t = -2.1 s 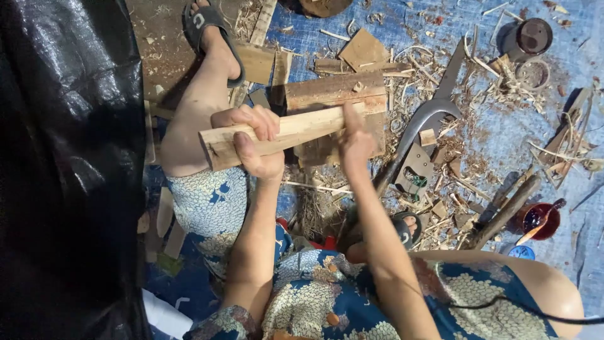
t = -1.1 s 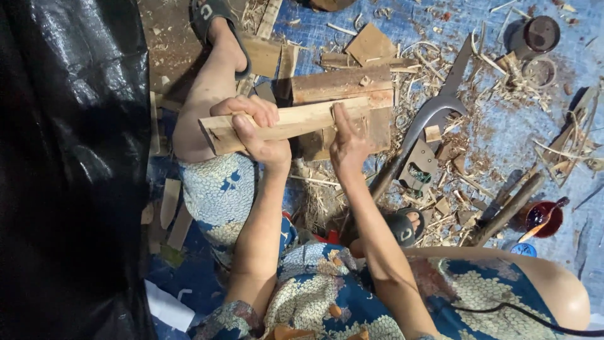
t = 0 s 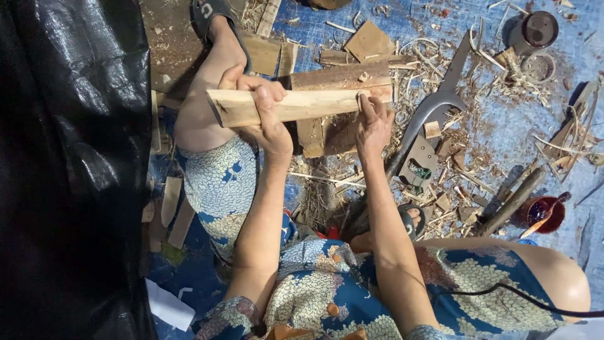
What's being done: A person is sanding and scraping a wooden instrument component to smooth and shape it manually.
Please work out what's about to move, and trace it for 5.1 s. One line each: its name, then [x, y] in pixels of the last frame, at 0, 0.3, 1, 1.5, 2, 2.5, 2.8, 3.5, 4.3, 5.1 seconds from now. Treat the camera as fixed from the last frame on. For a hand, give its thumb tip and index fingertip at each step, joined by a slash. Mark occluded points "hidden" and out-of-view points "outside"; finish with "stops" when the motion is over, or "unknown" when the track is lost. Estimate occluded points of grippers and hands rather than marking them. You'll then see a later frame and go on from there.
small piece of sandpaper: [363, 99] [367, 100] [342, 104] [359, 101] [351, 104] [348, 100] [344, 104] [355, 101] [331, 102] [375, 94]
left hand: [261, 87]/[243, 67] [269, 93]/[254, 55] [244, 106]/[256, 87] [237, 106]/[252, 93] [248, 104]/[269, 101] [237, 97]/[256, 103] [240, 97]/[260, 99] [230, 98]/[244, 91] [229, 102]/[246, 100] [235, 96]/[251, 94]
right hand: [364, 110]/[360, 96] [365, 107]/[363, 93] [343, 120]/[334, 101] [363, 112]/[355, 95] [352, 111]/[346, 97] [350, 114]/[344, 90] [343, 120]/[343, 100] [349, 115]/[348, 91] [337, 121]/[330, 96] [379, 106]/[374, 88]

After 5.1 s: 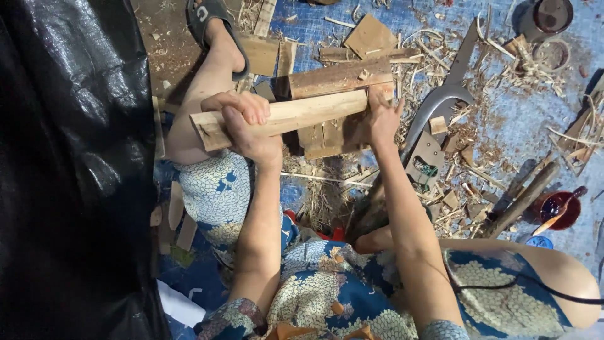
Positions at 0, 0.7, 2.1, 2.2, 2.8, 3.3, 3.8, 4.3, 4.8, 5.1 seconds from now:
long pale wooden piece: [283, 116] [284, 119] [280, 117] [281, 117] [277, 120] [277, 117] [267, 117] [297, 120] [294, 119] [287, 121]
small piece of sandpaper: [374, 93] [372, 93] [346, 98] [362, 95] [339, 107] [312, 109] [455, 91] [531, 91] [539, 92] [530, 96]
left hand: [225, 109]/[241, 106] [227, 115]/[241, 110] [215, 111]/[232, 106] [219, 110]/[233, 103] [213, 114]/[221, 107] [239, 103]/[237, 95] [169, 112]/[201, 90] [212, 106]/[232, 81] [376, 142]/[369, 135] [362, 137]/[362, 138]
right hand: [378, 105]/[372, 87] [373, 106]/[369, 85] [347, 111]/[342, 92] [358, 113]/[361, 92] [338, 106]/[322, 117] [318, 123]/[307, 103] [448, 106]/[464, 88] [503, 107]/[536, 78] [505, 111]/[541, 81] [499, 110]/[536, 83]

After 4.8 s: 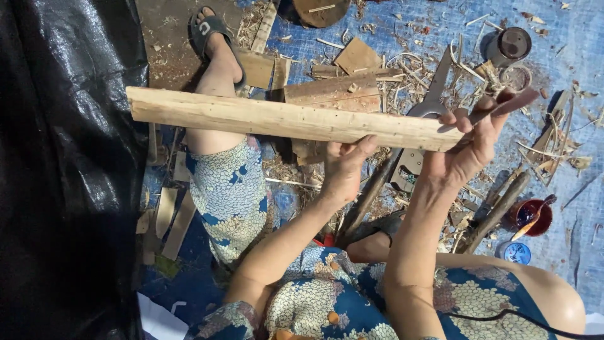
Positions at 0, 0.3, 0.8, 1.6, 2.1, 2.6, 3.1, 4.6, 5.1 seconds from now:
long pale wooden piece: [293, 121] [287, 122] [282, 115] [270, 113] [274, 113] [277, 119] [272, 117] [275, 132] [280, 130]
small piece of sandpaper: [514, 102] [507, 105] [481, 96] [423, 98] [353, 102] [341, 102] [344, 102] [318, 119] [335, 110]
left hand: [371, 144]/[364, 137] [359, 137]/[358, 139] [310, 100]/[307, 116] [199, 142]/[239, 110] [198, 122]/[210, 94] [225, 124]/[208, 120] [210, 119]/[196, 115] [216, 125]/[190, 126] [215, 121]/[210, 116]
right hand: [486, 118]/[515, 93] [481, 117]/[512, 94] [458, 108]/[481, 89] [415, 104]/[425, 102] [350, 111]/[353, 101] [344, 114]/[335, 97] [343, 120]/[341, 99] [321, 135]/[316, 116] [334, 120]/[330, 101]

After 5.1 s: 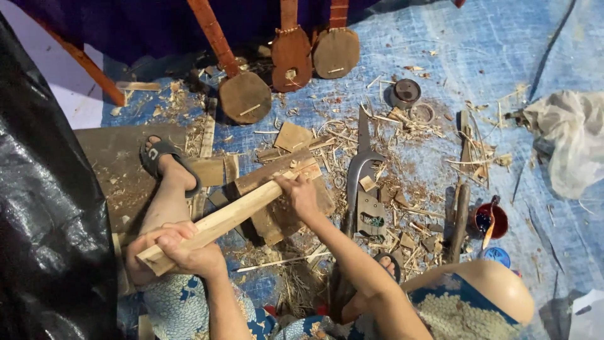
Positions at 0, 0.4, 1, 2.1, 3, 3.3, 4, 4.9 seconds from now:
long pale wooden piece: [223, 220] [224, 221] [224, 217] [223, 218] [220, 214] [217, 215] [212, 214] [210, 212]
small piece of sandpaper: [281, 179] [282, 180] [284, 180] [292, 180] [260, 187] [291, 174] [277, 179] [301, 168]
left hand: [159, 235]/[155, 232] [160, 239]/[151, 234] [127, 252]/[139, 252] [138, 249]/[163, 260] [144, 244]/[157, 252] [140, 241]/[157, 249] [139, 238]/[162, 242] [131, 241]/[158, 242]
right hand: [284, 188]/[274, 174] [283, 188]/[278, 178] [292, 194]/[280, 175] [291, 198]/[284, 178] [271, 205]/[256, 189] [291, 176]/[290, 171] [290, 191]/[271, 173] [302, 180]/[294, 171]

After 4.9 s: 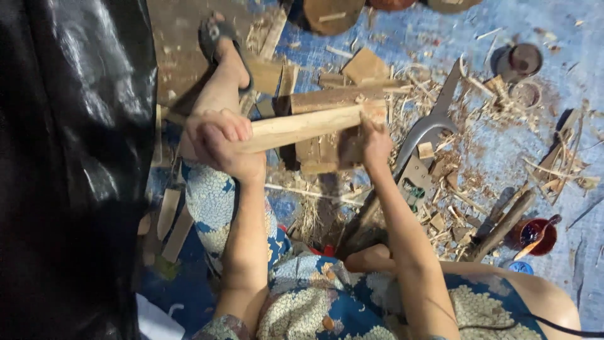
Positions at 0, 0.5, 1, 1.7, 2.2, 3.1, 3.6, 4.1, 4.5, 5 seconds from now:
long pale wooden piece: [283, 129] [294, 130] [304, 133] [321, 121] [310, 119] [275, 121] [278, 122] [289, 116] [288, 118] [284, 121]
small piece of sandpaper: [369, 115] [402, 118] [452, 122] [476, 123] [417, 119] [326, 112] [284, 120] [263, 123] [329, 109] [339, 108]
left hand: [196, 126]/[221, 139] [132, 134]/[155, 137] [117, 110]/[146, 101] [134, 109]/[171, 65] [145, 117]/[184, 102] [205, 148]/[227, 98] [211, 135]/[234, 89] [213, 150]/[244, 108] [228, 122]/[238, 117] [207, 120]/[218, 125]
right hand: [363, 129]/[360, 115] [429, 119]/[429, 112] [499, 126]/[476, 124] [511, 119]/[500, 123] [468, 110]/[468, 110] [331, 118]/[328, 108] [289, 140]/[277, 121] [269, 158]/[253, 133] [341, 123]/[335, 104] [340, 125]/[330, 104]

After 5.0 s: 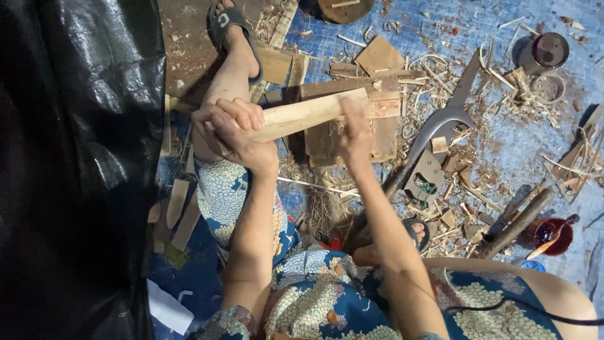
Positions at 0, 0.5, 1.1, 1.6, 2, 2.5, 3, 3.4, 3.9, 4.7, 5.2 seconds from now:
long pale wooden piece: [293, 118] [291, 116] [288, 117] [286, 117] [288, 117] [283, 118] [284, 116] [282, 116] [279, 117] [285, 118] [289, 118]
small piece of sandpaper: [347, 104] [359, 97] [356, 99] [360, 96] [362, 96] [351, 105] [350, 102] [356, 98] [363, 98] [354, 103] [363, 99]
left hand: [216, 117]/[227, 122] [214, 112]/[229, 120] [217, 110]/[233, 126] [224, 108]/[231, 123] [224, 106]/[229, 119] [221, 110]/[228, 112] [221, 104]/[228, 109] [225, 105]/[224, 110] [213, 104]/[217, 108] [222, 104]/[226, 111] [221, 108]/[222, 110]
right hand: [349, 122]/[339, 100] [357, 115]/[352, 96] [352, 115]/[348, 97] [359, 107]/[353, 91] [351, 111]/[356, 104] [349, 122]/[341, 113] [351, 122]/[344, 99] [358, 119]/[349, 97] [361, 119]/[361, 101] [355, 124]/[349, 102] [365, 116]/[360, 97]

